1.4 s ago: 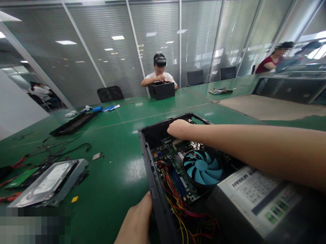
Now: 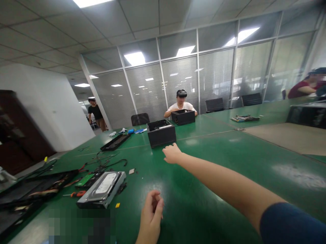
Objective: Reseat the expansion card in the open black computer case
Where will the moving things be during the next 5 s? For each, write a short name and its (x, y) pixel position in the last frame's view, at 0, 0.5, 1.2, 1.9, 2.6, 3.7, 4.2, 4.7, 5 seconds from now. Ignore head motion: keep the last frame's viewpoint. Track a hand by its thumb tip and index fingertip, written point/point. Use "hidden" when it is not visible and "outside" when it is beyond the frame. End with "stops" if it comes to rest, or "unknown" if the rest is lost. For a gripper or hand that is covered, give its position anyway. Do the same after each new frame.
black computer case with dark fan: (183, 117) (183, 117) (226, 150) (255, 233) (255, 233) (255, 233) (244, 230) (169, 145) (187, 123)
red expansion card: hidden hidden hidden (213, 179) (204, 176) hidden (211, 182) hidden hidden
left hand: (162, 199)/(161, 195) (170, 205)/(169, 198) (174, 205)/(173, 199) (188, 229)/(182, 230) (186, 233)/(187, 230) (186, 231)/(187, 231) (167, 207)/(169, 208) (152, 201)/(152, 199) (163, 203)/(164, 201)
right hand: (166, 159)/(167, 153) (228, 167)/(224, 151) (218, 161)/(222, 151) (207, 176)/(208, 166) (214, 182)/(202, 170) unknown

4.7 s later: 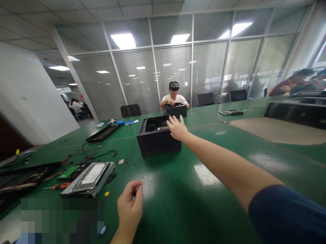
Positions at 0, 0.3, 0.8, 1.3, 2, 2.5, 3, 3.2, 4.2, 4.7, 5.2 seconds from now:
black computer case with teal fan: (176, 110) (176, 110) (176, 110) (176, 110) (218, 152) (226, 198) (226, 198) (225, 192) (228, 196) (228, 196) (192, 172)
black computer case with dark fan: (159, 136) (176, 112) stops
blue expansion card: hidden hidden hidden hidden (200, 136) (200, 136) (188, 154) (187, 152) (190, 153) (193, 154) (193, 154)
left hand: (141, 189)/(142, 187) (153, 190)/(154, 188) (160, 190)/(160, 191) (165, 191)/(164, 191) (167, 191)/(166, 190) (168, 196)/(168, 195) (180, 235)/(180, 200) (179, 236)/(178, 195) (179, 225)/(180, 200) (168, 203)/(167, 195) (140, 185)/(135, 182)
right hand: (170, 141)/(164, 130) (163, 160)/(161, 151) (210, 172)/(213, 174) (211, 166)/(209, 156) (206, 176)/(210, 163) (221, 189)/(205, 173) (195, 152)/(193, 150) (194, 149)/(193, 149) unknown

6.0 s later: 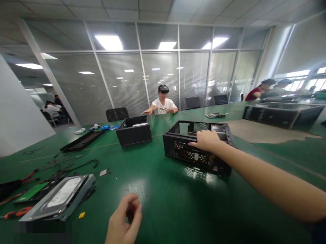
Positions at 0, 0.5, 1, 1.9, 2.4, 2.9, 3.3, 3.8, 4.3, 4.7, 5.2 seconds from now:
black computer case with teal fan: (134, 131) (134, 131) (134, 131) (134, 131) (134, 131) (134, 131) (134, 131) (134, 131) (134, 131) (189, 138) (199, 163)
black computer case with dark fan: (199, 146) (208, 170) (224, 229) (204, 209) (218, 228) (149, 159) (130, 140) (164, 119) stops
red expansion card: hidden hidden (181, 176) (177, 171) (181, 171) (172, 175) hidden hidden hidden hidden hidden
left hand: (139, 208)/(138, 200) (150, 208)/(148, 201) (153, 222)/(151, 227) outside (146, 243)/outside (125, 237)/(135, 237) (112, 217)/(124, 224) (142, 210)/(140, 229) (134, 209)/(141, 220) (141, 209)/(143, 223) (144, 204)/(147, 215)
right hand: (188, 144)/(197, 138) (186, 179)/(198, 167) (190, 178)/(182, 163) (185, 170)/(183, 167) (190, 181)/(189, 172) unknown

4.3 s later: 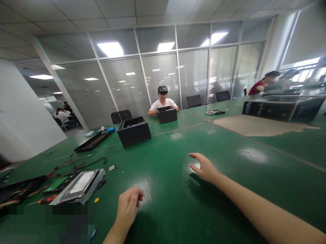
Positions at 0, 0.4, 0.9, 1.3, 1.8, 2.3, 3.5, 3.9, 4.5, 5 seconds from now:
black computer case with teal fan: (167, 115) (184, 134) (192, 153) (198, 190) (201, 187) (201, 187) (201, 187) (186, 180) (134, 131) (134, 131)
blue expansion card: hidden hidden (175, 139) (175, 139) (172, 154) (171, 154) (157, 153) (157, 153) hidden hidden
left hand: (138, 190)/(144, 199) (143, 190)/(145, 202) (146, 187)/(148, 196) (158, 198)/(160, 200) (160, 203)/(160, 207) (160, 207)/(161, 208) (158, 204)/(164, 199) (143, 187)/(148, 182) (149, 191)/(152, 187) (158, 200)/(159, 204)
right hand: (191, 165)/(189, 155) (183, 147)/(182, 135) (185, 172)/(187, 162) (192, 222)/(191, 208) (180, 154)/(176, 151) (177, 149)/(175, 150) (199, 190)/(182, 166) (213, 197)/(184, 172) (145, 157)/(142, 150) (185, 158)/(183, 145)

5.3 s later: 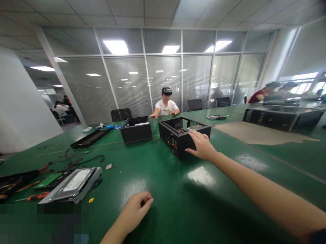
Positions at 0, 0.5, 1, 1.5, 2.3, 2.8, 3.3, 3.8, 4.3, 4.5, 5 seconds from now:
black computer case with teal fan: (137, 129) (137, 129) (137, 129) (137, 129) (137, 129) (137, 129) (137, 129) (137, 129) (137, 129) (137, 129) (194, 142)
black computer case with dark fan: (183, 136) (190, 149) (201, 199) (207, 201) (202, 197) (201, 197) (204, 197) (185, 192) (135, 129) stops
red expansion card: hidden hidden (181, 171) (176, 169) (178, 162) (179, 162) (179, 161) (171, 163) hidden hidden hidden
left hand: (154, 200)/(153, 208) (153, 194)/(153, 196) (158, 205)/(156, 202) (154, 204)/(152, 207) (156, 205)/(157, 205) (157, 206)/(156, 208) (157, 207)/(158, 205) (140, 189)/(140, 193) (135, 189)/(135, 193) (143, 192)/(142, 198) (147, 192)/(144, 199)
right hand: (187, 149)/(189, 135) (184, 167)/(187, 154) (204, 238)/(187, 217) (183, 174)/(172, 162) (179, 158)/(177, 158) unknown

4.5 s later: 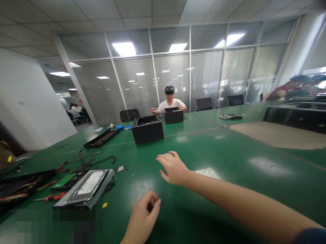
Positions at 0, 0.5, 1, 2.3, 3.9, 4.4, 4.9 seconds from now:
black computer case with teal fan: (174, 115) (212, 143) (228, 174) hidden hidden (169, 150) (154, 130)
black computer case with dark fan: (148, 129) (148, 129) (148, 129) (148, 129) (148, 129) (148, 129) (234, 143)
blue expansion card: hidden hidden (208, 151) hidden (199, 160) hidden hidden
left hand: (161, 201)/(159, 208) (164, 201)/(162, 208) (173, 207)/(171, 211) unknown
right hand: (162, 173)/(156, 160) (206, 152)/(206, 142) (230, 219)/(225, 200) unknown

